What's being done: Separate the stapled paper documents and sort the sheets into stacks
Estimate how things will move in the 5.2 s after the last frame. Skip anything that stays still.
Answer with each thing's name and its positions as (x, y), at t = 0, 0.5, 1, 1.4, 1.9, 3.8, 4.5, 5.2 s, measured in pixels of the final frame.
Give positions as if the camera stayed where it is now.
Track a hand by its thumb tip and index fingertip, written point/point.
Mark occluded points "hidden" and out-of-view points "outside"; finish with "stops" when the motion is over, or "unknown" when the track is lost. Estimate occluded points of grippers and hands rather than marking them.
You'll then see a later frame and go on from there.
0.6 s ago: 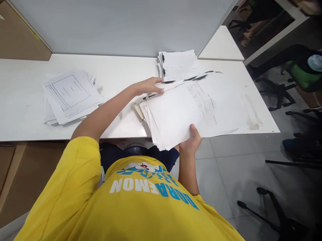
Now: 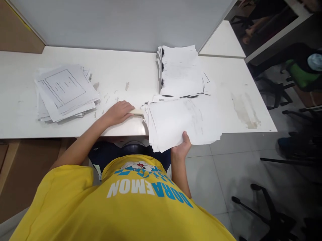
bundle of large sheets with black edge smudges: (184, 122) (182, 123) (183, 122) (224, 90) (188, 59) (179, 80) stops
paper bundle with framed title page: (64, 90) (64, 90) (64, 90) (64, 90) (64, 90) (64, 90) (71, 99) (72, 111)
cream stapler: (134, 112) (140, 114) (143, 116) (138, 118) (131, 116) (132, 120) stops
left hand: (134, 115)/(135, 112) (141, 116)/(141, 113) (140, 117)/(148, 114) (133, 119)/(142, 115) (129, 117)/(136, 112) (52, 117)/(43, 108) (77, 123)/(71, 115) (64, 131)/(66, 122)
right hand: (184, 131)/(186, 126) (180, 132)/(186, 128) (179, 133)/(187, 131) (206, 126)/(224, 117) (198, 64)/(196, 55) (107, 92)/(108, 90) (94, 100)/(98, 96) (82, 103)/(81, 97)

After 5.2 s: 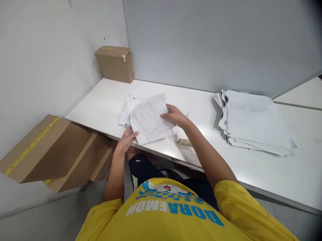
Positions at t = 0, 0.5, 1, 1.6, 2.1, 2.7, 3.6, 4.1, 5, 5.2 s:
paper bundle with framed title page: (150, 119) (146, 117) (148, 121) (142, 92) (145, 102) (202, 133) (244, 167) (243, 163) (237, 163) (241, 161)
cream stapler: (185, 142) (185, 142) (185, 142) (185, 142) (185, 142) (187, 140) (191, 137) (192, 138) (193, 142) (195, 142)
right hand: (160, 115)/(159, 111) (162, 119)/(161, 115) (164, 118)/(163, 113) (169, 100)/(167, 100) (167, 107)/(163, 104) (206, 150)/(197, 138) (236, 173)/(244, 170) (231, 168)/(241, 168) (228, 165)/(241, 167) (229, 163)/(242, 165)

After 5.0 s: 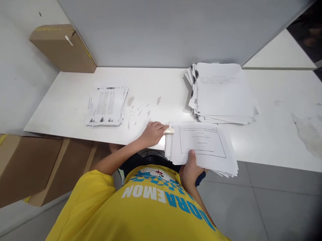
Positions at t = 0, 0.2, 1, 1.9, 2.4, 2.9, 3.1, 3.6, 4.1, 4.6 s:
paper bundle with framed title page: (201, 145) (205, 143) (250, 109) (214, 88) (217, 88) stops
small paper bundle with dense text and black marks: (107, 105) (107, 105) (107, 105) (107, 105) (107, 105) (108, 108) (109, 115) (110, 129) (111, 129) (110, 126)
left hand: (165, 132)/(169, 127) (165, 133)/(170, 128) (166, 136)/(169, 129) (165, 134)/(166, 124) (160, 131)/(163, 123) (117, 129)/(121, 122) (112, 138)/(117, 131) (110, 153)/(114, 147) (93, 160)/(93, 151) (94, 138)/(91, 135)
right hand: (194, 149)/(207, 147) (194, 147)/(208, 145) (234, 131)/(277, 111) (221, 95)/(225, 92) (207, 97)/(215, 87) (181, 113)/(181, 101) (145, 138)/(141, 132) (125, 135)/(127, 133) (127, 128)/(131, 125) (129, 129)/(135, 128)

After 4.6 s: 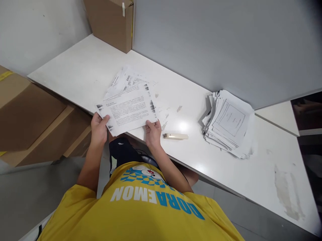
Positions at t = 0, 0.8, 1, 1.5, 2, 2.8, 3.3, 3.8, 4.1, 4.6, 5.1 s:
small paper bundle with dense text and black marks: (128, 110) (146, 95) (143, 101) (142, 104) (153, 104) (219, 148) (214, 149) (212, 149) (211, 150) (210, 150) (208, 149)
cream stapler: (176, 136) (176, 136) (176, 136) (176, 136) (176, 136) (182, 130) stops
left hand: (109, 115)/(106, 110) (127, 90)/(122, 85) (124, 93)/(120, 88) (122, 97)/(117, 90) (137, 85)/(134, 82) (187, 132)/(185, 128) (187, 133)/(186, 129) (188, 133)/(189, 129) (186, 134)/(192, 129) (185, 134)/(191, 130) (184, 133)/(189, 128)
right hand: (148, 121)/(154, 122) (167, 103)/(168, 98) (166, 102)/(166, 98) (160, 104)/(160, 98) (172, 109)/(172, 104) (232, 156)/(226, 148) (226, 157)/(220, 150) (224, 158)/(217, 151) (223, 157)/(216, 151) stops

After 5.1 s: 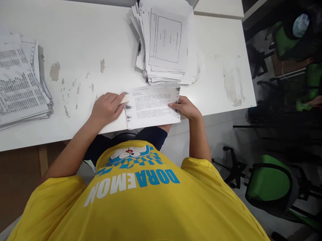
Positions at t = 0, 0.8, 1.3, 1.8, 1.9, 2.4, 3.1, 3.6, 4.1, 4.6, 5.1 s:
small paper bundle with dense text and black marks: (152, 106) (151, 106) (158, 98) (162, 40) (160, 48) stops
small printed table form: (13, 82) (13, 82) (13, 82) (13, 82) (13, 82) (16, 94) (51, 119) (51, 134) (40, 134) (49, 117) (141, 93)
cream stapler: (118, 101) (113, 104) (112, 105) (112, 113) stops
left hand: (123, 105)/(125, 95) (106, 113)/(108, 101) (105, 114)/(104, 103) (103, 122)/(99, 107) (92, 124)/(84, 109) (47, 118)/(37, 102) (75, 141)/(65, 128) (47, 161)/(27, 167) (27, 166)/(8, 161) (25, 145)/(28, 136) (3, 148)/(58, 114)
right hand: (168, 105)/(164, 101) (168, 104)/(164, 100) (177, 99)/(175, 95) (170, 59)/(171, 60) (172, 66)/(172, 65) (117, 96)/(115, 85) (58, 93)/(55, 86) (63, 115)/(64, 110) (50, 111)/(52, 105) (58, 105)/(65, 101) (155, 96)/(155, 90)

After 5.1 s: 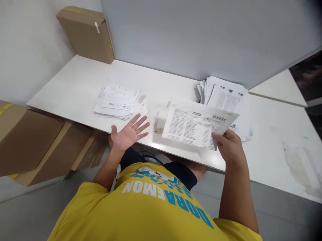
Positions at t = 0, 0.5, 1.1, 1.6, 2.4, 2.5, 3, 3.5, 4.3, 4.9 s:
small printed table form: (197, 126) (202, 134) (207, 136) (204, 136) (201, 138) (205, 135) (236, 105) (226, 109) stops
small paper bundle with faint scattered marks: (119, 94) (119, 94) (119, 94) (119, 94) (119, 94) (119, 94) (119, 94) (119, 94) (125, 98) (130, 110)
cream stapler: (159, 131) (159, 131) (169, 128) (170, 125) (173, 125) (174, 125) (169, 130) stops
left hand: (122, 121)/(141, 116) (128, 120)/(155, 115) (170, 131)/(171, 122) (171, 128)/(174, 122) (171, 128)/(178, 124) (171, 128)/(178, 124) (173, 131)/(178, 123) (133, 114)/(125, 100) (117, 107)/(111, 101) (111, 123)/(113, 119)
right hand: (211, 132)/(212, 128) (214, 143)/(214, 139) (220, 144)/(219, 139) (217, 143)/(215, 140) (213, 142)/(210, 138) (218, 140)/(215, 136) (234, 113)/(237, 112) (222, 136)/(228, 132) (134, 111)/(138, 105) (134, 117)/(136, 114)

